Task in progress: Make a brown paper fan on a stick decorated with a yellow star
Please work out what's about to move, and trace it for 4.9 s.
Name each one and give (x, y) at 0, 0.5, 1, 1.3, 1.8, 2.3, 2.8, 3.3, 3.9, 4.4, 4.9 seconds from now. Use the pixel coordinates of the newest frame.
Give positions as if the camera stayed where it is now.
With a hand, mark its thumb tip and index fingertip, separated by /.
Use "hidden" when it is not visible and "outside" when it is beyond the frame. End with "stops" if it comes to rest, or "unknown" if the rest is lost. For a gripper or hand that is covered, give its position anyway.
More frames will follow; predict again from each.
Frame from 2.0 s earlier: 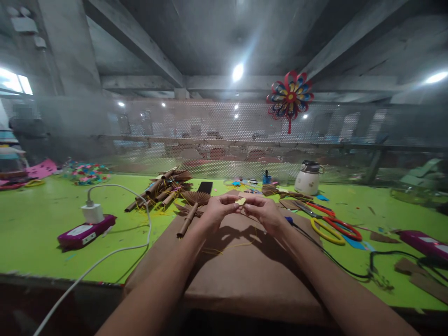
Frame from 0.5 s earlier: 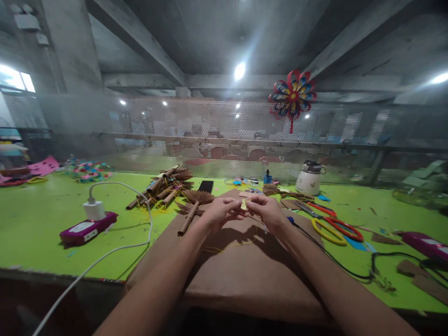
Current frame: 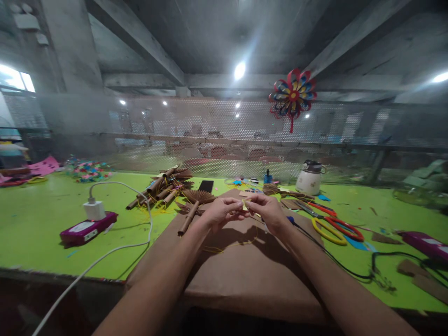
left hand: (246, 205)/(247, 207) (246, 205)/(248, 208) (246, 208)/(245, 209) (247, 209)/(244, 211) (239, 209)/(240, 210) (238, 210)/(241, 213) (240, 210)/(245, 214) (239, 209)/(241, 213) (241, 202)/(243, 210) (241, 203)/(240, 205) (245, 210)/(240, 201)
right hand: (245, 203)/(246, 204) (246, 202)/(246, 204) (245, 202)/(245, 204) (245, 203)/(245, 204) (241, 205)/(242, 210) (239, 206)/(241, 211) (240, 204)/(243, 210) (242, 204)/(242, 209) (241, 206)/(239, 210) (245, 206)/(245, 210) (242, 204)/(243, 208)

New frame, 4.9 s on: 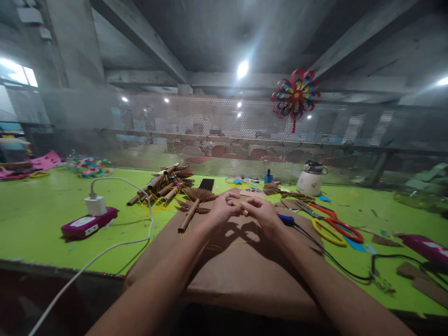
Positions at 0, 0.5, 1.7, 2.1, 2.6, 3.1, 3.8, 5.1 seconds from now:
brown pleated paper fan on a stick: (195, 203) (195, 203) (195, 203) (195, 203) (195, 203) (195, 203) (195, 203) (200, 176)
left hand: (246, 209)/(241, 199) (249, 213)/(244, 214) (241, 205)/(238, 206) (241, 203)/(238, 205) (233, 191)/(237, 201) (241, 202)/(239, 204) (237, 196)/(238, 203) (201, 196)/(195, 193)

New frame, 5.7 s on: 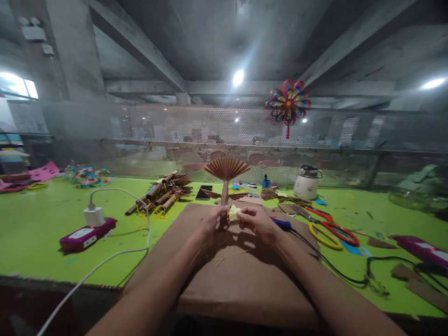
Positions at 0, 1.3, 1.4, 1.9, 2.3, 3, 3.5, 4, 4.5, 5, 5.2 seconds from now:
small yellow star: (234, 213) (227, 214) (226, 214) (224, 212) (224, 213) (230, 217) (233, 216) (234, 217) stops
brown pleated paper fan on a stick: (226, 185) (218, 187) (217, 187) (213, 188) (213, 189) (222, 188) (227, 189) stops
blue hot glue gun: (281, 223) (263, 217) (261, 218) (263, 218) (259, 215) (250, 206) stops
left hand: (230, 206)/(230, 212) (228, 213)/(222, 213) (227, 213)/(222, 213) (225, 213)/(221, 212) (224, 213)/(220, 213) (230, 216)/(227, 215) (234, 219)/(232, 215) (235, 219)/(234, 214) (234, 219)/(232, 217) stops
right hand: (238, 215)/(239, 218) (262, 211)/(262, 214) (266, 216)/(264, 217) (272, 216)/(271, 216) unknown

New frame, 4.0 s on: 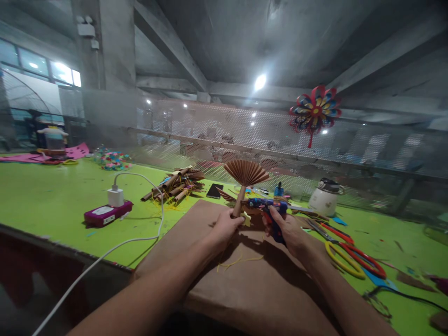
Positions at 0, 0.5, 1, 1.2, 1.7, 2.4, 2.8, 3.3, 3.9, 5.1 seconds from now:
right hand: (270, 208)/(265, 219) (269, 210)/(265, 222) (269, 208)/(265, 221) (270, 209)/(265, 221) (268, 210)/(264, 221) (266, 211)/(262, 223) (268, 210)/(264, 222) (263, 211)/(261, 223) (262, 213)/(261, 226) (263, 212)/(269, 231)

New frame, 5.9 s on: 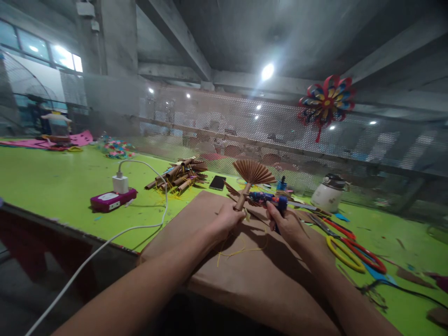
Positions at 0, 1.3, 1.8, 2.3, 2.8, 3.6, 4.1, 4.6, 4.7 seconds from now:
small yellow star: (246, 215) (247, 214) (246, 213) (245, 208) (253, 204) (253, 209) (256, 202) stops
brown pleated paper fan on a stick: (247, 187) (246, 186) (243, 184) (240, 180) (246, 177) (250, 186) (261, 191) stops
blue hot glue gun: (272, 203) (272, 202) (278, 199) (291, 213) (306, 230) stops
left hand: (246, 216)/(244, 213) (248, 216)/(243, 213) (247, 213)/(241, 211) (246, 208)/(240, 206) (253, 209)/(246, 207) (244, 204)/(248, 212) (252, 211)/(254, 217) stops
right hand: (267, 204)/(269, 219) (270, 205)/(268, 217) (276, 202)/(270, 209) unknown

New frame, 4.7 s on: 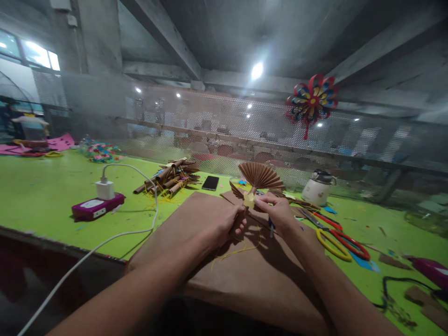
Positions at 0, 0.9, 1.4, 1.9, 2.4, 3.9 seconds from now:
small yellow star: (249, 201) (248, 208) (244, 212) (247, 212) (245, 205) (248, 195)
brown pleated paper fan on a stick: (253, 190) (237, 182) (240, 184) (242, 187) (245, 190) (251, 185)
left hand: (245, 210)/(247, 217) (248, 208)/(242, 205) unknown
right hand: (254, 200)/(253, 204) (246, 211)/(248, 217) (251, 208)/(249, 212) (250, 211)/(252, 217) (254, 203)/(251, 205) (254, 196)/(253, 197)

